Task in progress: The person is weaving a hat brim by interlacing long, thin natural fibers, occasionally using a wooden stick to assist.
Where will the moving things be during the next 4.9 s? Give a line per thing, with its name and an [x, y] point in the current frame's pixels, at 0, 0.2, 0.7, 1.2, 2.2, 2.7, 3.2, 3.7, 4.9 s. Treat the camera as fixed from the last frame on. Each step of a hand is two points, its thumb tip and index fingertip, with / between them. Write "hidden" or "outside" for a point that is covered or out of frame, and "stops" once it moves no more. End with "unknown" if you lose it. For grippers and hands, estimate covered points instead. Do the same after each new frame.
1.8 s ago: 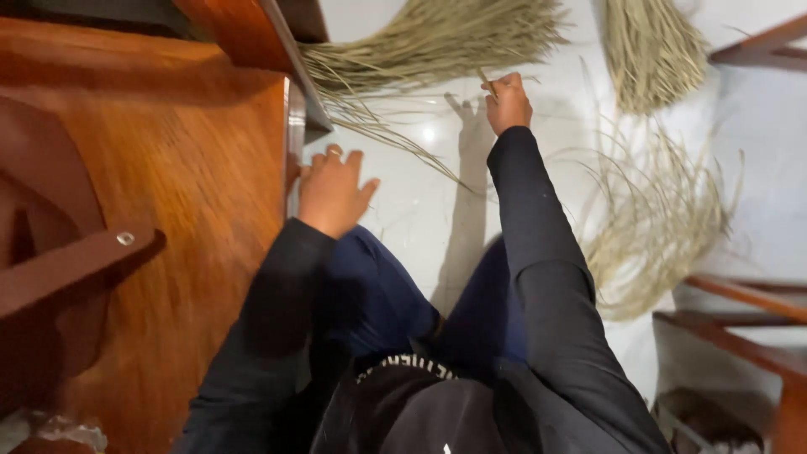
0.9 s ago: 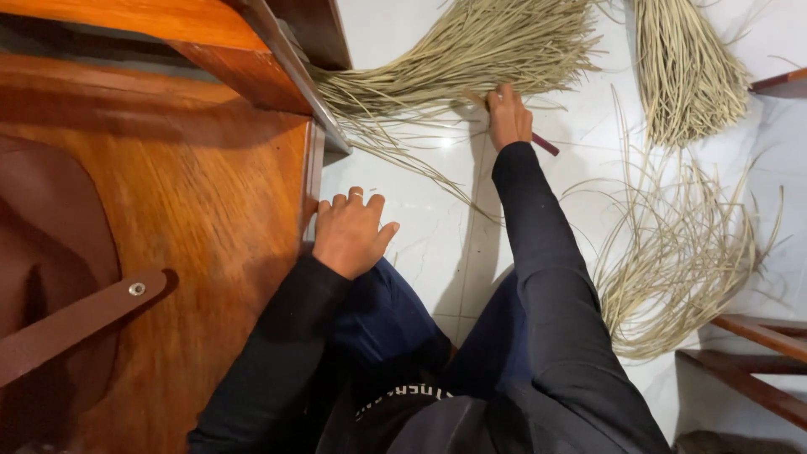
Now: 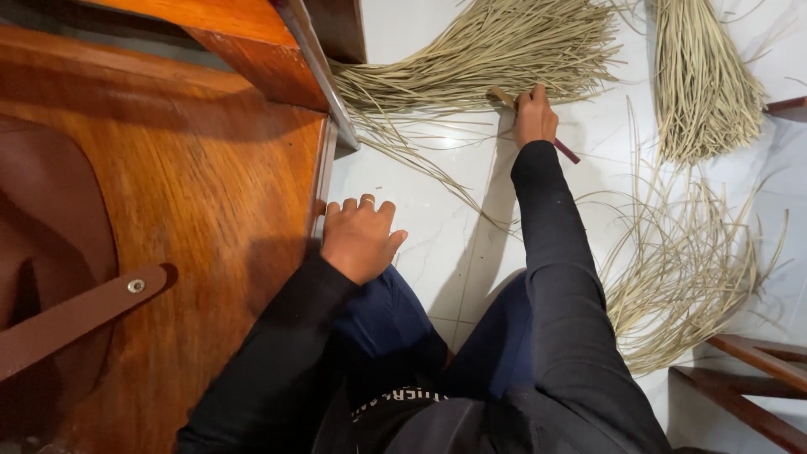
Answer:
flat wooden stick: [535, 126] [545, 129] [585, 164] outside outside [504, 353] [703, 313] [770, 332] [737, 323]
small bunch of long thin fibers: hidden [434, 118] [479, 140] [750, 242] [549, 390] [473, 372] [499, 439] outside [434, 453]
left hand: [401, 234]/[384, 220] [401, 234]/[383, 221] [400, 227]/[381, 207] [528, 289]/[517, 277] [546, 381]/[540, 373] [486, 391]/[476, 386] outside outside outside
right hand: [522, 111]/[522, 106] [524, 118]/[526, 106] [557, 165]/[564, 179] outside outside/[646, 441] [503, 333]/[516, 333] [749, 296]/[749, 303] [793, 323]/[784, 326] [781, 301]/[773, 315]

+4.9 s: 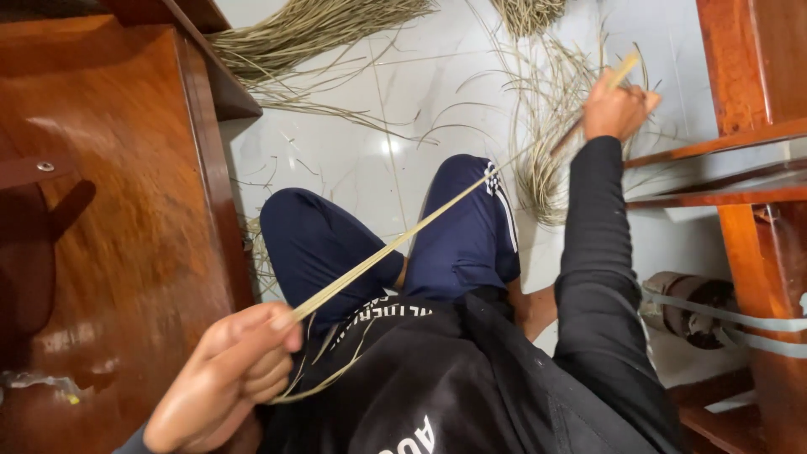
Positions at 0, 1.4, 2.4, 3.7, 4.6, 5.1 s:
flat wooden stick: [595, 105] [463, 198] [406, 178] [414, 194] [645, 108] [451, 202]
small bunch of long thin fibers: [366, 266] [407, 207] [380, 193] [365, 243] [252, 264] [365, 221]
left hand: [283, 316]/[288, 350] [395, 181]/[394, 158] [393, 195]/[385, 197] [378, 206]/[379, 233] [220, 309]/[232, 325] [410, 220]/[402, 229]
right hand: [611, 67]/[614, 83] [453, 139]/[447, 186] [388, 155]/[413, 170] [377, 178]/[381, 197] [670, 75]/[662, 105] [434, 203]/[419, 191]

